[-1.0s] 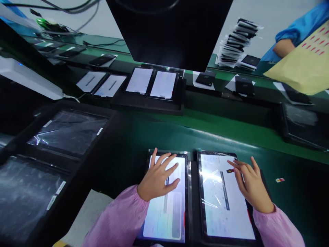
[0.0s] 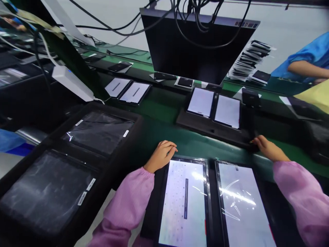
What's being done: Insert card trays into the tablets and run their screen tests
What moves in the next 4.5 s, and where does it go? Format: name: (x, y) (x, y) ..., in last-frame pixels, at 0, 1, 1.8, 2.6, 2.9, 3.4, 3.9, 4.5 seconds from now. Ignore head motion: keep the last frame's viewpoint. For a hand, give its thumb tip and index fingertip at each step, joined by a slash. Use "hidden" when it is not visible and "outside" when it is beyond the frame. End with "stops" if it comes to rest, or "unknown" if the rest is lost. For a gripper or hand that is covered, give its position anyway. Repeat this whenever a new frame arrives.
black tablet in flip case: (184, 204) (189, 211) (190, 211) (189, 212) (190, 209) (190, 208) (190, 207) (186, 203)
black foam tray: (209, 114) (293, 140) stops
black tablet with white screen: (200, 100) (257, 116) stops
black tablet with white screen: (221, 106) (301, 130) stops
small orange card tray: (199, 128) (214, 163) (193, 163) (188, 160) (188, 160) (188, 159) (189, 158) hidden
left hand: (174, 148)/(178, 153) (186, 165)/(200, 172) (191, 155)/(184, 160) (190, 154)/(184, 158) (191, 152)/(184, 156) (190, 152)/(184, 155) (190, 151)/(183, 155) (187, 147)/(182, 151)

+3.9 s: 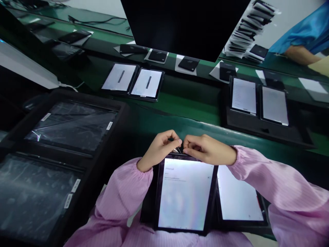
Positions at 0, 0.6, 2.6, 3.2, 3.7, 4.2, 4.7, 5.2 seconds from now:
black tablet in flip case: (239, 190) (239, 190) (272, 200) (275, 205) (271, 204) (267, 205) (281, 210) (276, 214)
small orange card tray: (182, 149) hidden hidden (325, 172) (306, 169) (304, 172) (301, 180) hidden
left hand: (183, 141)/(176, 145) (180, 136)/(175, 140) (269, 145)/(261, 155) (270, 165)/(275, 174) (273, 165)/(276, 173) (280, 170)/(279, 175) (291, 175)/(285, 174) (297, 187)/(298, 187)
right hand: (183, 149)/(188, 151) (213, 182)/(209, 184) outside (325, 176)/(321, 174) (311, 169)/(307, 171) (309, 171)/(306, 174) (299, 176)/(296, 179) (314, 196)/(319, 212)

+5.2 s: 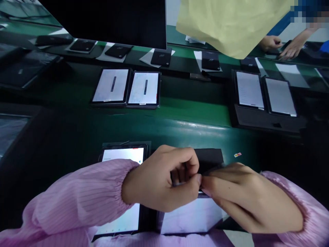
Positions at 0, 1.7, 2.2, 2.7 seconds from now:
black tablet in flip case: (191, 213) (179, 185) stops
black tablet with dialog on screen: (112, 85) (112, 85) (126, 90) hidden
small orange card tray: hidden (238, 131) (235, 169) (235, 169)
left hand: (196, 180)/(189, 181) (182, 133)/(179, 137) (142, 99)/(144, 101) unknown
right hand: (214, 187)/(218, 206) (237, 135)/(238, 138) (216, 200)/(230, 192) (192, 207)/(216, 201)

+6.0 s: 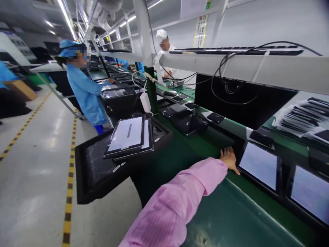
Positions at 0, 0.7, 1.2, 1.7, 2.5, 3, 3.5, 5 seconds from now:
black tablet with dialog on screen: (126, 135) (131, 132) outside outside outside outside outside outside

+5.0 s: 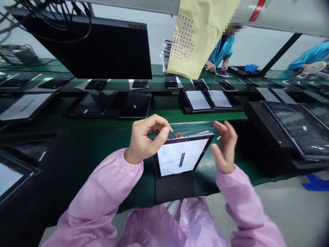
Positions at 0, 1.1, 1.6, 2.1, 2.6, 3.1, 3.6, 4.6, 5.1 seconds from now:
black tablet with dialog on screen: (182, 156) (176, 154) (178, 156) (176, 158) (176, 158) (174, 147) (173, 164) (207, 110) (197, 107)
small orange card tray: (178, 135) (171, 135) (172, 138) (169, 139) (172, 140) (217, 132) (212, 148) stops
left hand: (168, 129)/(170, 132) (160, 131)/(162, 134) (159, 135)/(161, 140) (159, 140)/(161, 143) (160, 138)/(162, 142) (140, 130)/(158, 131) unknown
right hand: (211, 142)/(224, 120) (191, 145)/(221, 124) (196, 146)/(220, 127) (171, 141)/(173, 143) (171, 145)/(175, 143) (222, 127)/(220, 132) (202, 150)/(194, 147) (219, 102)/(218, 110) (206, 102)/(207, 107)

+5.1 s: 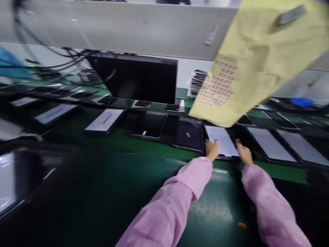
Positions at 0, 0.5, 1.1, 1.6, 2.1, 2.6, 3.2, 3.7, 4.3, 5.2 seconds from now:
black tablet with dialog on screen: (221, 141) (226, 146) (244, 151) stops
black tablet with emoji screen: (105, 120) (105, 122) (111, 122) (138, 159) (182, 219) (189, 231) (189, 209) (187, 228) (186, 232) (187, 240)
right hand: (234, 141)/(235, 147) (211, 136)/(208, 137) (219, 206)/(203, 200) (198, 213)/(193, 206) (188, 233)/(199, 207) outside/(222, 211) (226, 234)/(231, 207) outside/(250, 230) outside (244, 238)/(249, 235)

